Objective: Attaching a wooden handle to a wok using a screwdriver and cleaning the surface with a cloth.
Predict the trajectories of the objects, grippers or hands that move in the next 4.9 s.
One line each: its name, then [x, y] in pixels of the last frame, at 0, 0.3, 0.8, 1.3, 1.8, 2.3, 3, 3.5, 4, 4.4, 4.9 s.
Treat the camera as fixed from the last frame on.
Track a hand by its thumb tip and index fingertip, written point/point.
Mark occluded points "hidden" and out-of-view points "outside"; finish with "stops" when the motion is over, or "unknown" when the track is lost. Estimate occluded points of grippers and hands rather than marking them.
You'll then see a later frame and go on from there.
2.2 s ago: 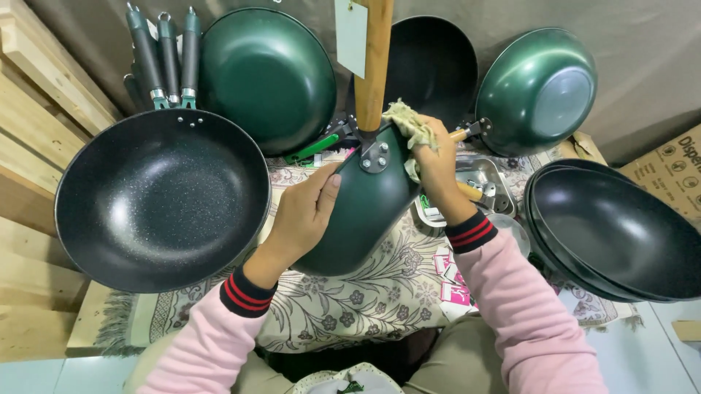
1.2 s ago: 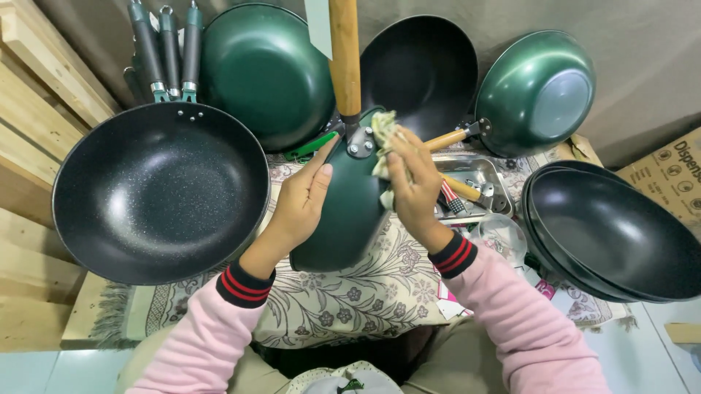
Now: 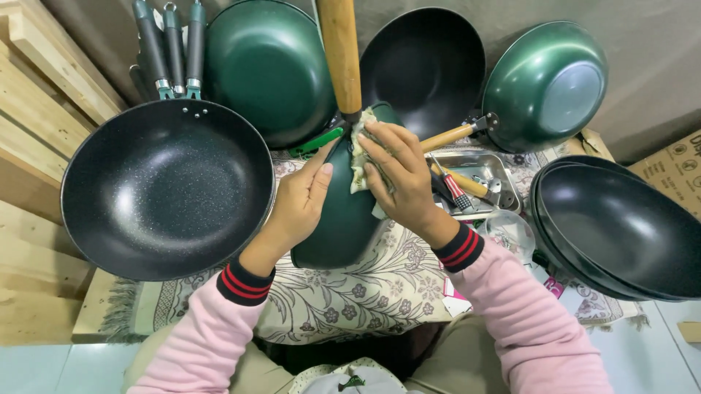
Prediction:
green wok with wooden handle and tag: [343, 202] [345, 205] [338, 197] [354, 195] [353, 200] [341, 184] [336, 184] [345, 186] [350, 202] [350, 190] [341, 172]
pale crumpled cloth: [363, 151] [362, 154] [361, 172] [422, 160] [398, 127] [390, 192] [396, 141] [411, 161] [384, 120] [403, 138] [310, 241]
left hand: [323, 170]/[336, 148] [329, 173]/[341, 151] [313, 166]/[327, 153] [324, 166]/[335, 156] [322, 166]/[336, 157] [297, 148]/[309, 145] [292, 148]/[306, 143] [304, 156]/[316, 151] [319, 168]/[330, 161] [315, 159]/[328, 148] [291, 152]/[302, 145]
right hand: [365, 159]/[358, 137] [364, 163]/[358, 142] [365, 191]/[355, 176] [422, 146]/[412, 146] [406, 127]/[399, 109] [394, 191]/[402, 177] [404, 151]/[402, 135] [410, 143]/[400, 146] [396, 133]/[387, 113] [410, 142]/[407, 128] [316, 254]/[298, 250]

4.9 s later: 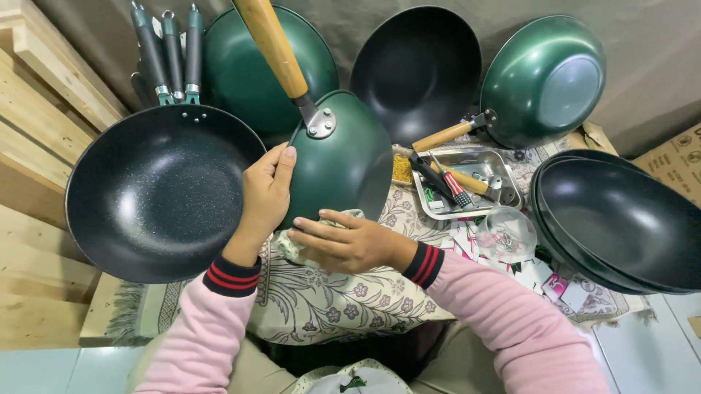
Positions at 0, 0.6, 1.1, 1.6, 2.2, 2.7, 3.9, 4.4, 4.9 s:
green wok with wooden handle and tag: [337, 173] [340, 187] [349, 209] [349, 193] [341, 180] [333, 183] [356, 177] [363, 182] [370, 180]
pale crumpled cloth: [307, 241] [398, 155] [382, 116] [400, 219] [340, 223] [376, 228] hidden hidden [404, 218]
left hand: [287, 153]/[298, 147] [298, 157]/[308, 150] [323, 176]/[332, 182] [318, 162]/[331, 152] [302, 154]/[316, 148] [287, 152]/[299, 146] [334, 162]/[288, 108] [308, 159]/[280, 110] [271, 147]/[287, 122]
right hand: [312, 253]/[295, 250] [396, 139]/[395, 143] [388, 122]/[380, 99] [383, 186]/[376, 191] [343, 245]/[332, 225] [375, 245]/[373, 213] [403, 219]/[398, 150] [435, 210]/[422, 152] [422, 194]/[425, 204]

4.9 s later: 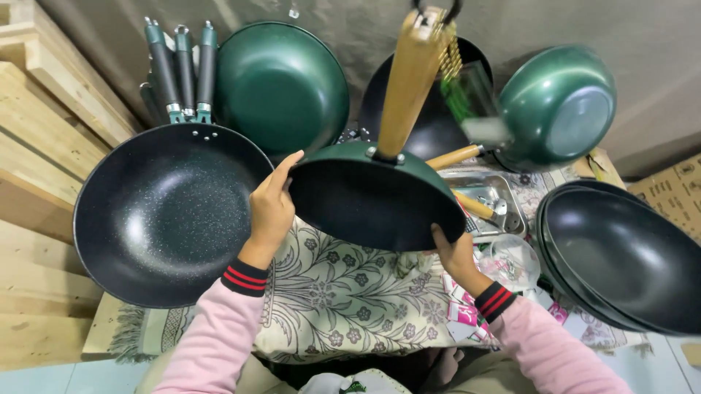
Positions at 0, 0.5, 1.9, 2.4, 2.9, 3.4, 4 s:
green wok with wooden handle and tag: [375, 197] [305, 150] [188, 214] stops
green wok with black interior and screw holes: [627, 258] [627, 258] [627, 258] [627, 258] [633, 267] [618, 259] outside
left hand: [283, 178]/[300, 155] [181, 154]/[169, 125] [155, 189]/[115, 163] [372, 194]/[378, 175] [546, 238]/[536, 244] [567, 250]/[556, 248] [566, 228]/[556, 218]
right hand: [429, 222]/[432, 231] [393, 175]/[395, 175] [256, 231]/[284, 188] [404, 240]/[399, 216] [674, 251]/[695, 249] outside outside

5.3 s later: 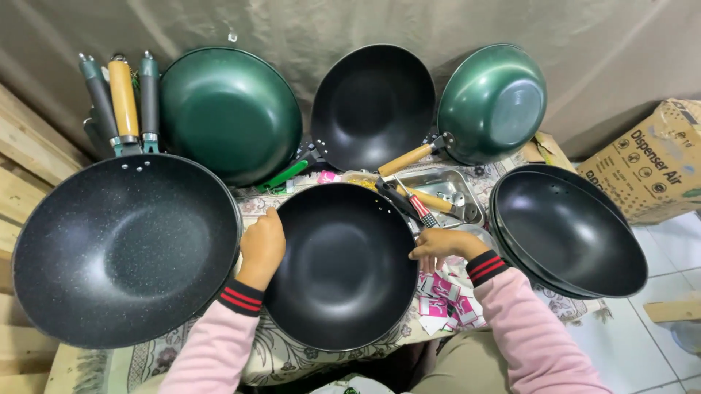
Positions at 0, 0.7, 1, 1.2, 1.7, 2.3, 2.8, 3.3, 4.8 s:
green wok with black interior and screw holes: [340, 266] [326, 268] [324, 270] [324, 270] [324, 270] [324, 270] [324, 270] [324, 270] [331, 245]
wooden handle with black hanging loop: [430, 200] [430, 200] [419, 193] [424, 197] [419, 191] [424, 149] [415, 161] [441, 157] [446, 118]
left hand: [269, 225]/[271, 221] [342, 200]/[335, 192] [397, 197]/[389, 193] [420, 208]/[420, 196] [417, 227]/[417, 212] [392, 223]/[387, 214] [381, 223]/[383, 224] [417, 261]/[390, 254] [310, 218]/[310, 226]
right hand: [414, 257]/[419, 267] [402, 265]/[411, 266] [428, 206]/[430, 201] [435, 207]/[430, 196] [442, 196]/[443, 193] [415, 179]/[431, 165] [387, 190]/[401, 178] [398, 190]/[408, 177] [386, 170]/[386, 151]

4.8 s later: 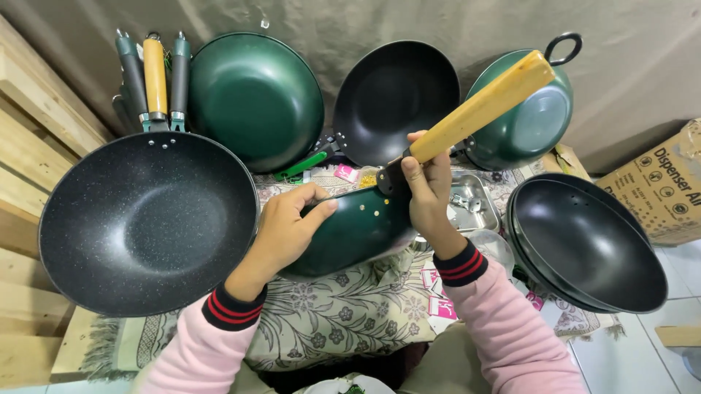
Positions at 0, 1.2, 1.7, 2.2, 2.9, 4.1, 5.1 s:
green wok with black interior and screw holes: [348, 232] [335, 243] [336, 243] stops
wooden handle with black hanging loop: [480, 108] [402, 125] [405, 135] [404, 138] [403, 136] [401, 149] [402, 162]
left hand: [334, 200]/[333, 208] [334, 201]/[318, 225] [335, 201]/[319, 227] [334, 204]/[319, 228] [337, 204]/[319, 229] [340, 211]/[330, 232] [348, 240]/[332, 235]
right hand: [413, 157]/[415, 139] [355, 203]/[354, 172] [354, 212]/[356, 182] [354, 215]/[357, 183] [351, 218]/[357, 182] [354, 221]/[356, 196] [350, 227]/[353, 203]

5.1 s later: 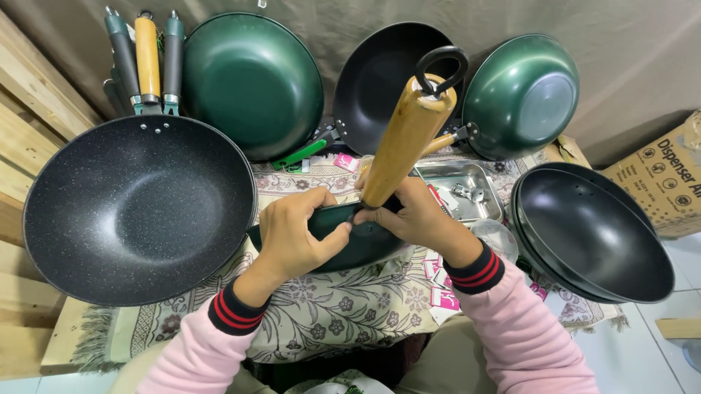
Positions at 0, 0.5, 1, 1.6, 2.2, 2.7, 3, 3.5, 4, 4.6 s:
wooden handle with black hanging loop: [406, 142] [409, 146] [410, 148] [418, 160] [411, 143] [408, 143] [405, 141] [405, 144] stops
right hand: [351, 212]/[354, 186] [354, 213]/[357, 189] [356, 214]/[361, 192] [359, 216]/[364, 196] [377, 214]/[371, 186] [374, 217]/[364, 187] [374, 217]/[364, 189] [372, 217]/[363, 193] stops

